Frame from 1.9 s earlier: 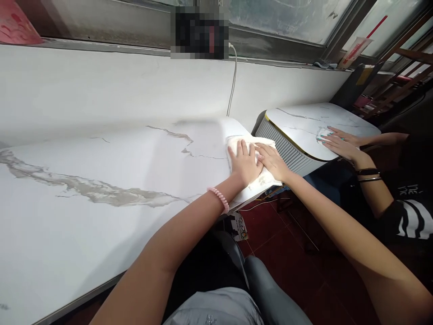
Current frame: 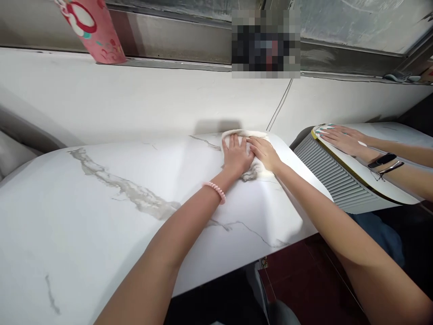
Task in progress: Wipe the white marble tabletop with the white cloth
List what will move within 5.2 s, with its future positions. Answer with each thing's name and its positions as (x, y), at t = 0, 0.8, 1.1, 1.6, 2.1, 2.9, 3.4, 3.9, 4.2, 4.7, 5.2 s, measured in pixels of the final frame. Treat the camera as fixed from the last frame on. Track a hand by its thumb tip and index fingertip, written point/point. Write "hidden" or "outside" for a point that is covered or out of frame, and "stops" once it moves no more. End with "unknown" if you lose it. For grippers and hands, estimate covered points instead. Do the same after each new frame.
white cloth: (248, 155) (243, 225) (222, 197) (204, 154) (202, 147) (197, 191) (188, 274) (183, 244) (183, 220) (189, 170) (189, 149)
left hand: (252, 148)/(243, 139) (247, 218)/(236, 191) (224, 189)/(217, 171) (201, 147)/(202, 139) (200, 135)/(200, 131) (198, 181)/(196, 167) (187, 261)/(187, 226) (181, 231)/(184, 203) (182, 210)/(184, 188) (189, 162)/(190, 151) (187, 142)/(188, 135)
right hand: (251, 146)/(243, 143) (244, 215)/(236, 198) (224, 185)/(216, 176) (204, 143)/(200, 142) (202, 132)/(199, 132) (201, 178)/(196, 168) (184, 265)/(185, 228) (179, 233)/(182, 205) (181, 208)/(182, 189) (191, 158)/(188, 151) (190, 139)/(185, 136)

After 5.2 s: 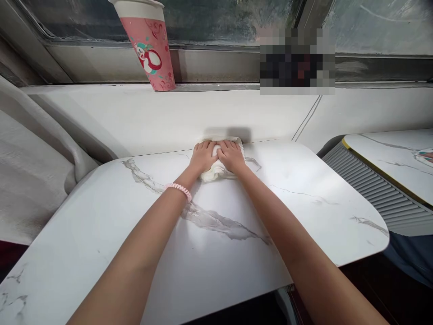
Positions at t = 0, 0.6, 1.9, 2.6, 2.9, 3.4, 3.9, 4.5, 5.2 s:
white cloth: (219, 159) (218, 165) (213, 274) (214, 289) (183, 237) (178, 166) (132, 216) (41, 323) (129, 175)
left hand: (218, 153)/(218, 145) (218, 159)/(217, 150) (212, 264)/(207, 230) (210, 278)/(207, 240) (181, 235)/(181, 207) (174, 159)/(176, 151) (130, 213)/(133, 191) (37, 308)/(46, 265) (128, 168)/(135, 157)
right hand: (221, 150)/(215, 147) (221, 156)/(216, 151) (210, 262)/(207, 233) (209, 277)/(205, 241) (175, 234)/(179, 208) (173, 157)/(175, 153) (124, 211)/(130, 193) outside/(46, 266) (122, 167)/(130, 160)

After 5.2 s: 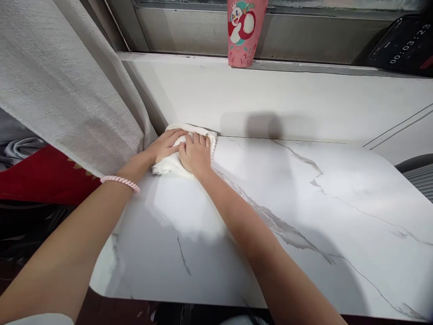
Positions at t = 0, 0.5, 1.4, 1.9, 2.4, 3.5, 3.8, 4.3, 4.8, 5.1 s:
white cloth: (184, 151) (189, 154) (207, 230) (227, 159) (235, 185) (259, 172) (266, 156) (274, 163) (300, 221) (316, 242)
left hand: (185, 144)/(188, 134) (188, 148)/(192, 138) (205, 218)/(204, 191) (225, 152)/(225, 141) (236, 178)/(233, 163) (265, 167)/(262, 154) (270, 151)/(268, 141) (278, 159)/(276, 148) (310, 216)/(301, 193) (328, 240)/(315, 212)
right hand: (182, 142)/(186, 137) (188, 147)/(190, 141) (205, 222)/(204, 200) (227, 150)/(222, 144) (241, 177)/(232, 166) (270, 165)/(260, 155) (272, 145)/(263, 141) (279, 154)/(269, 148) (310, 216)/(294, 197) (330, 232)/(310, 217)

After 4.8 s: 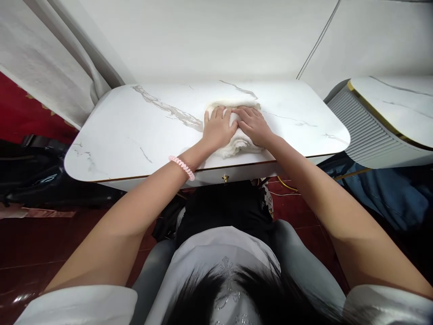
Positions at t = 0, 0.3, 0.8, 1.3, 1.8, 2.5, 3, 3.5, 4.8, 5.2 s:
white cloth: (235, 129) (244, 139) (248, 117) (248, 94) (251, 91) (280, 137) (281, 120) (278, 92) (312, 132) (312, 116)
left hand: (236, 119)/(234, 109) (246, 129)/(243, 118) (251, 107)/(249, 99) (249, 85)/(245, 79) (252, 83)/(248, 78) (284, 127)/(280, 114) (285, 110)/(283, 100) (284, 83)/(280, 76) (322, 118)/(313, 106) (321, 106)/(314, 97)
right hand: (236, 119)/(229, 112) (248, 124)/(239, 123) (249, 100)/(244, 102) (247, 78)/(242, 81) (251, 74)/(244, 79) (284, 122)/(275, 119) (285, 106)/(278, 105) (283, 80)/(279, 80) (321, 115)/(312, 112) (320, 105)/(314, 102)

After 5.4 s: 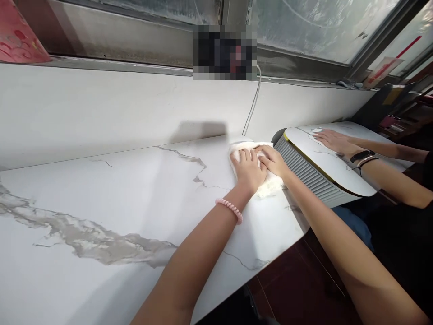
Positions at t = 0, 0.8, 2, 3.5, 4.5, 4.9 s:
white cloth: (256, 168) (234, 153) (196, 211) (132, 272) (103, 186) (101, 175)
left hand: (260, 161)/(252, 151) (236, 147)/(229, 140) (192, 199)/(189, 184) (127, 261)/(128, 228) (88, 169)/(99, 166) (86, 157)/(97, 153)
right hand: (259, 157)/(253, 154) (233, 143)/(232, 144) (195, 189)/(191, 189) (132, 245)/(127, 235) (89, 165)/(92, 172) (85, 152)/(89, 159)

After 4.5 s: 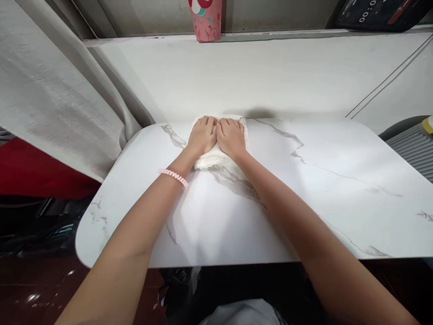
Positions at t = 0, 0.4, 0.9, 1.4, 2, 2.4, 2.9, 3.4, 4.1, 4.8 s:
white cloth: (219, 143) (216, 135) (207, 159) (172, 232) (166, 142) (169, 135) (158, 148) (148, 214) (196, 145) (212, 143)
left hand: (215, 127)/(218, 127) (212, 119)/(215, 118) (205, 150)/(209, 138) (169, 213)/(173, 189) (159, 134)/(163, 126) (162, 124)/(168, 119) (150, 141)/(158, 131) (134, 204)/(143, 183) (193, 137)/(197, 129) (208, 134)/(210, 126)
right hand: (219, 124)/(216, 131) (215, 114)/(212, 121) (207, 145)/(204, 145) (167, 212)/(158, 203) (156, 129)/(158, 131) (159, 117)/(161, 123) (145, 139)/(151, 137) (129, 209)/(130, 197) (193, 135)/(186, 134) (210, 132)/(203, 132)

